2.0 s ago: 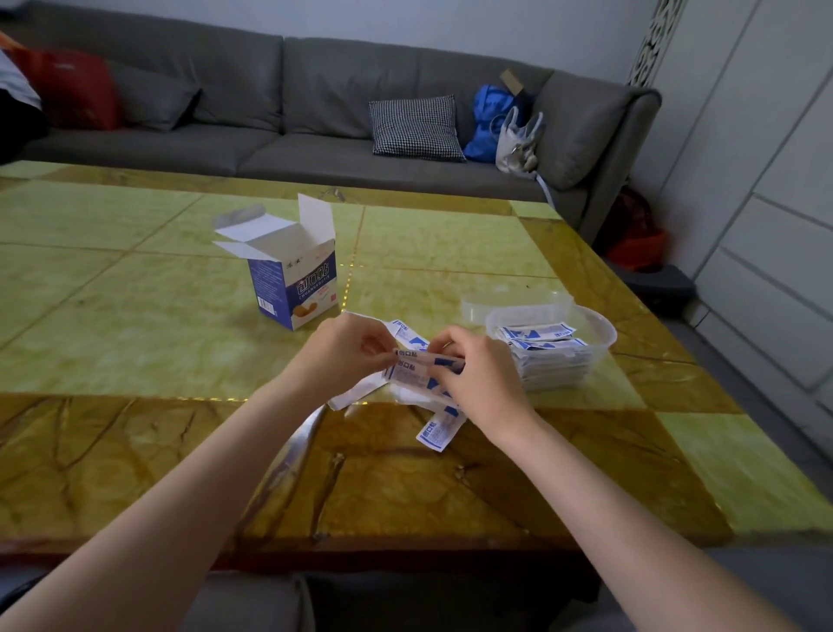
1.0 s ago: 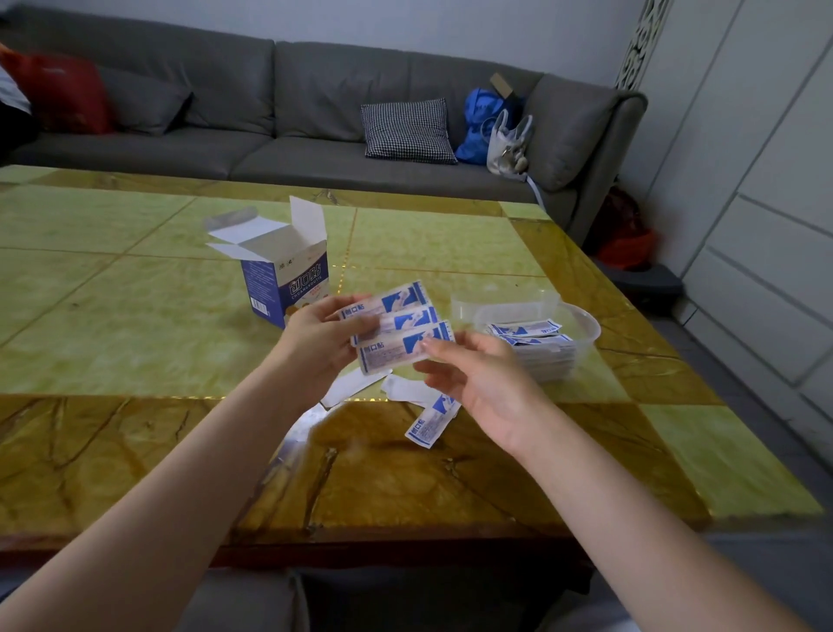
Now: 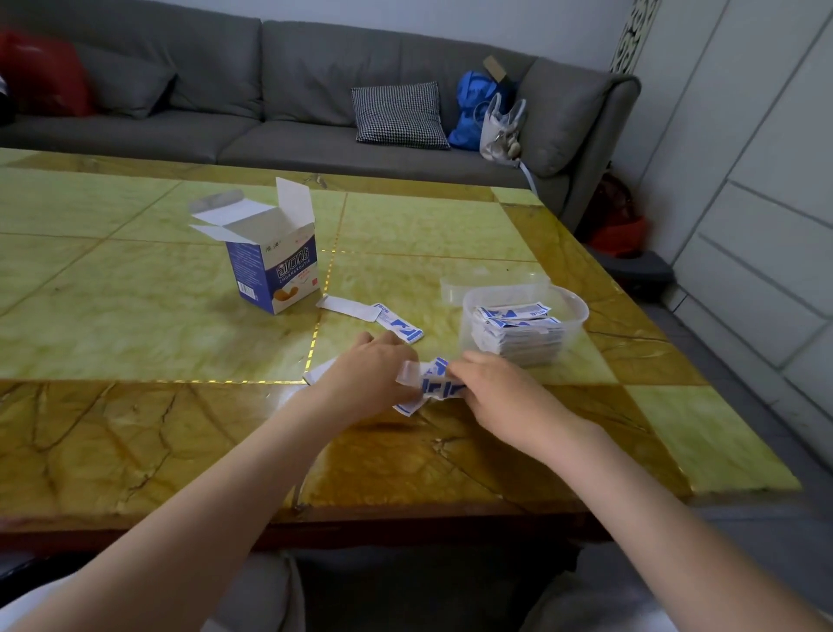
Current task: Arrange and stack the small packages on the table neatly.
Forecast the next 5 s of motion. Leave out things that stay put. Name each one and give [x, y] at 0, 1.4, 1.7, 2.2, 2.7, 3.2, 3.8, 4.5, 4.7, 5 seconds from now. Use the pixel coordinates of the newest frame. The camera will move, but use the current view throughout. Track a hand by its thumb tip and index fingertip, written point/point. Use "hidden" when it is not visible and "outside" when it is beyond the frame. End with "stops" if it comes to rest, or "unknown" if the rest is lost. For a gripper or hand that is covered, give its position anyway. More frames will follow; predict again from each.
bunch of blue and white bandage packets: [435, 379] [418, 359] [421, 347] [426, 335] [400, 334] [414, 347] [398, 326] [413, 372] [414, 378] [422, 379]
left hand: [424, 386]/[422, 352] [399, 358]/[395, 350] [387, 349]/[390, 340] [409, 369]/[418, 362] [375, 322]/[381, 320] [371, 321]/[351, 327] [401, 371]/[397, 341] [395, 374]/[389, 355] [410, 375]/[408, 348] [407, 365]/[397, 361]
right hand: [460, 378]/[446, 379] [416, 351]/[410, 337] [420, 336]/[412, 320] [409, 331]/[406, 315] [394, 327]/[395, 311] [409, 330]/[408, 322] [388, 329]/[382, 328] [433, 357]/[427, 356] [431, 362]/[423, 364] [453, 368]/[429, 364]

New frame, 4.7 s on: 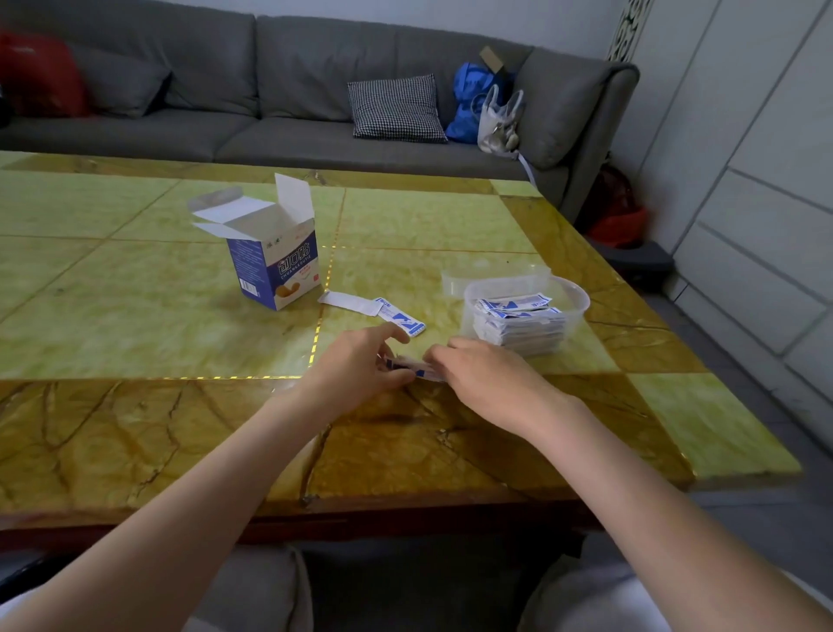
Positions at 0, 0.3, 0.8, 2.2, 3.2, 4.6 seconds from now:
bunch of blue and white bandage packets: [418, 370] [425, 371] [424, 364] [420, 367] [526, 306] hidden
small bunch of blue and white bandage packets: [381, 309] [381, 309] [381, 309] [381, 309] [381, 309] [389, 344]
left hand: [413, 368]/[411, 340] [411, 358]/[400, 354] [390, 340]/[401, 323] [384, 348]/[394, 344] [500, 290]/[487, 288] [380, 365]/[374, 320]
right hand: [434, 354]/[426, 357] [456, 360]/[432, 356] [451, 363]/[429, 349] [462, 359]/[436, 354] [565, 296]/[551, 298] [406, 355]/[409, 329]

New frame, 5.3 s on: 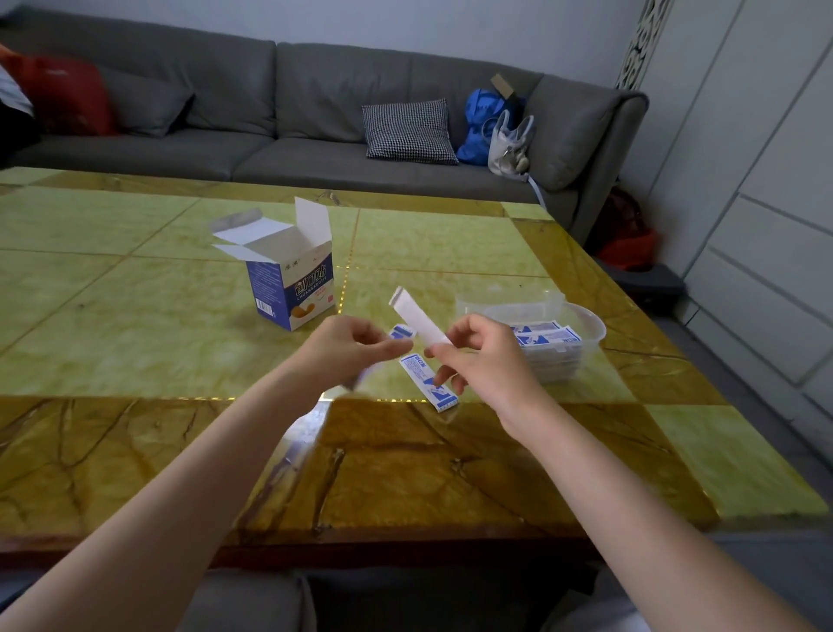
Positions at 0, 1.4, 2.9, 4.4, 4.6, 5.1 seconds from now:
small bunch of blue and white bandage packets: [414, 345] [389, 357] [404, 361] [413, 382] stops
left hand: [413, 343]/[396, 354] [367, 333]/[363, 315] [392, 360]/[395, 353] [381, 363]/[375, 361] [376, 366]/[376, 361] [386, 374]/[390, 358]
right hand: [431, 344]/[444, 345] [417, 365]/[421, 358] [414, 354]/[406, 322] [442, 374]/[435, 373] [448, 374]/[438, 373] [433, 377]/[437, 377]

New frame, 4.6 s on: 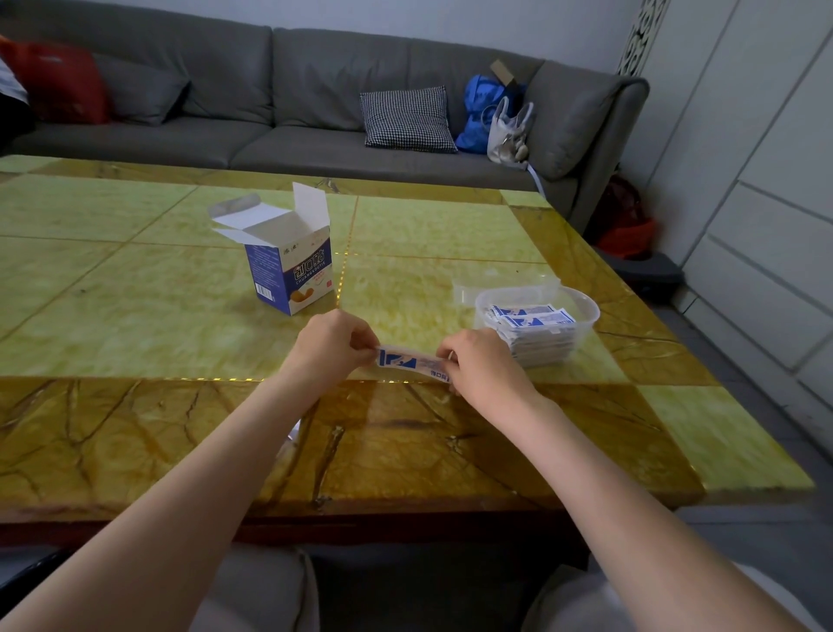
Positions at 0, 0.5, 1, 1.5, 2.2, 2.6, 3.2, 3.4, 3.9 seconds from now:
small bunch of blue and white bandage packets: [411, 364] [413, 362] [410, 365] [406, 366] [413, 367] [417, 359] [464, 290] [515, 273] [529, 301]
left hand: [374, 348]/[374, 343] [384, 355]/[388, 341] [385, 355]/[375, 354] [377, 354]/[373, 350] [394, 354]/[390, 348] [393, 349]/[397, 341] [433, 293]/[435, 288] [492, 279]/[484, 269] [503, 290]/[500, 289]
right hand: [444, 356]/[435, 355] [430, 358]/[434, 359] [431, 354]/[431, 352] [426, 361]/[431, 359] [429, 363]/[436, 362] [436, 353]/[434, 350] [501, 274]/[504, 268] [543, 257]/[553, 251] [550, 287]/[551, 286]

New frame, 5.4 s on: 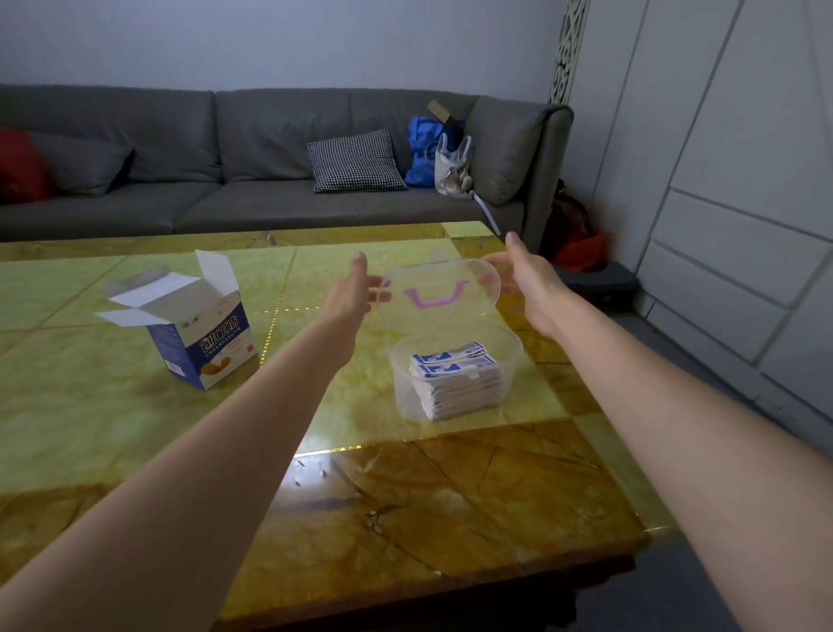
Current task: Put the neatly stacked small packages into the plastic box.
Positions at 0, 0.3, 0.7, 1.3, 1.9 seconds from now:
clear plastic box with purple-handled lid: [454, 367] [456, 379] [390, 370] [339, 331] [318, 335]
open blue and white cardboard box: [202, 334] [202, 334] [202, 334] [202, 334] [59, 408]
left hand: [361, 255]/[391, 282] [433, 326]/[425, 335] [366, 336]/[367, 322] [322, 310]/[331, 288] outside
right hand: [506, 236]/[478, 264] [458, 345]/[460, 336] [392, 358]/[400, 327] [356, 331]/[354, 287] [6, 384]/[33, 381]

